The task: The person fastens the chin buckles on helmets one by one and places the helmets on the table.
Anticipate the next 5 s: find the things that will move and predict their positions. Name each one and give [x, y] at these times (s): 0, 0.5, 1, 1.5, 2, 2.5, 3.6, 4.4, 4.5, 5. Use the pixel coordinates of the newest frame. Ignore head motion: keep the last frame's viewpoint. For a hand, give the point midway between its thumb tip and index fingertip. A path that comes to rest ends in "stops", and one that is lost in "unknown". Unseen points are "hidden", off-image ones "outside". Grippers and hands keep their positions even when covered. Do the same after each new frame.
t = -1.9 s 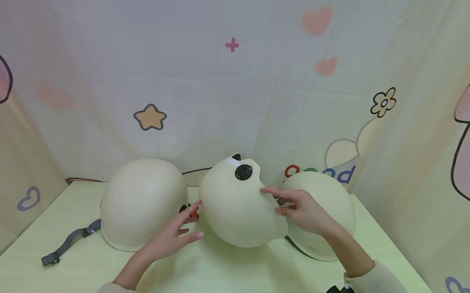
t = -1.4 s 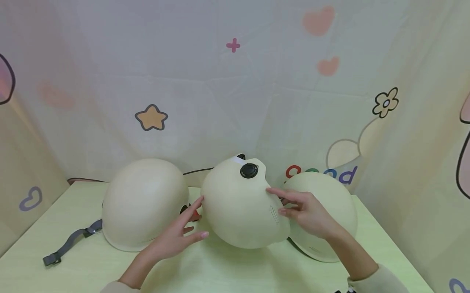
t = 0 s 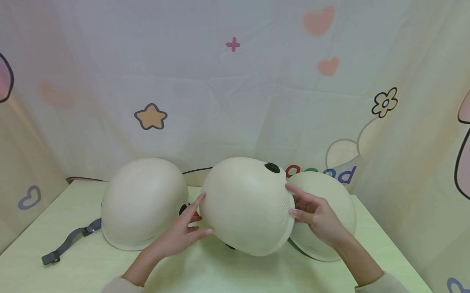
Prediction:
cream helmet with chin strap: [247, 206] [239, 205] stops
left hand: [212, 206] [208, 204] [208, 205] [210, 203] [213, 200] [210, 202] [137, 223] [114, 224] stops
right hand: [286, 194] [274, 202] [271, 208] [267, 213] [267, 215] [270, 216] [233, 223] [206, 232] [202, 231] [188, 234]

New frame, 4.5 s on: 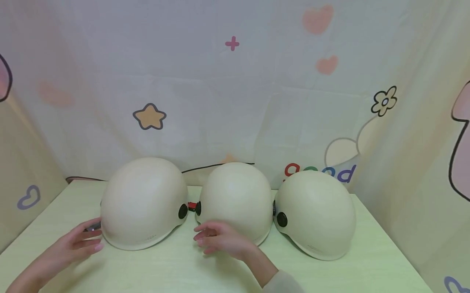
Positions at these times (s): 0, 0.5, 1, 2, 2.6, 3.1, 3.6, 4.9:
right hand: [202, 230] [187, 233] [177, 232] [176, 232] [175, 230] [177, 227] [177, 224] [185, 216]

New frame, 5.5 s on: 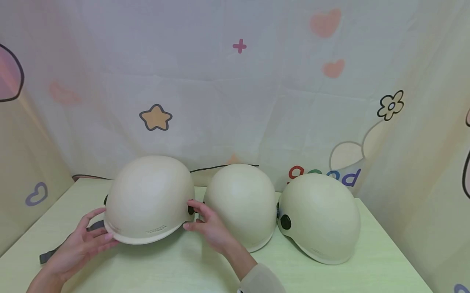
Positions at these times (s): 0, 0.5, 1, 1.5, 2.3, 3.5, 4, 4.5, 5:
cream helmet with chin strap: [149, 199] [147, 202] [148, 195] [158, 198] [163, 202] [173, 204] [174, 204] [172, 203] [164, 202]
left hand: [120, 217] [118, 212] [120, 203] [131, 201] [137, 200] [162, 214] [165, 217] [167, 220] [173, 229]
right hand: [191, 209] [192, 211] [193, 214] [206, 199] [205, 197] [209, 199] stops

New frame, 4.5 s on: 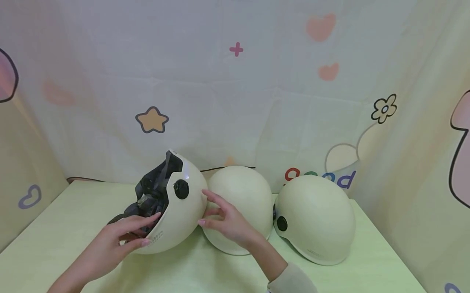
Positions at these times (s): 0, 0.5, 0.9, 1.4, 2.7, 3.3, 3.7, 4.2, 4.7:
cream helmet with chin strap: [168, 205] [160, 204] [154, 206] [154, 210] [153, 215] stops
left hand: [164, 222] [169, 232] [172, 237] [183, 245] [118, 188] [117, 184] [120, 178] [128, 185] [134, 193]
right hand: [205, 201] [204, 202] [200, 204] [203, 208] [207, 212] stops

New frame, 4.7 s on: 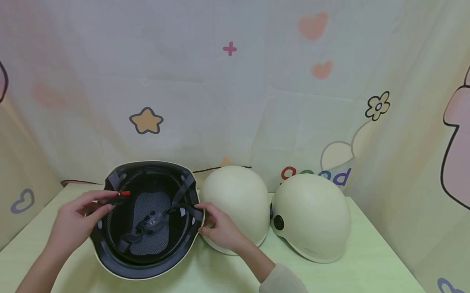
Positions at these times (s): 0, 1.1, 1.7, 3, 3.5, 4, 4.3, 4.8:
left hand: [126, 196] [133, 204] [135, 208] [130, 206] [125, 201] [115, 208] stops

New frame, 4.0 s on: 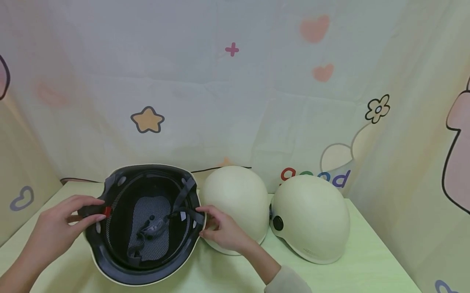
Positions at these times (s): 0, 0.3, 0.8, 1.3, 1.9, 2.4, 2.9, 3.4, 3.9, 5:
right hand: [203, 217] [203, 216] [204, 217] [204, 216] [205, 214] [200, 216] [197, 212] [205, 207] [215, 204] [224, 208]

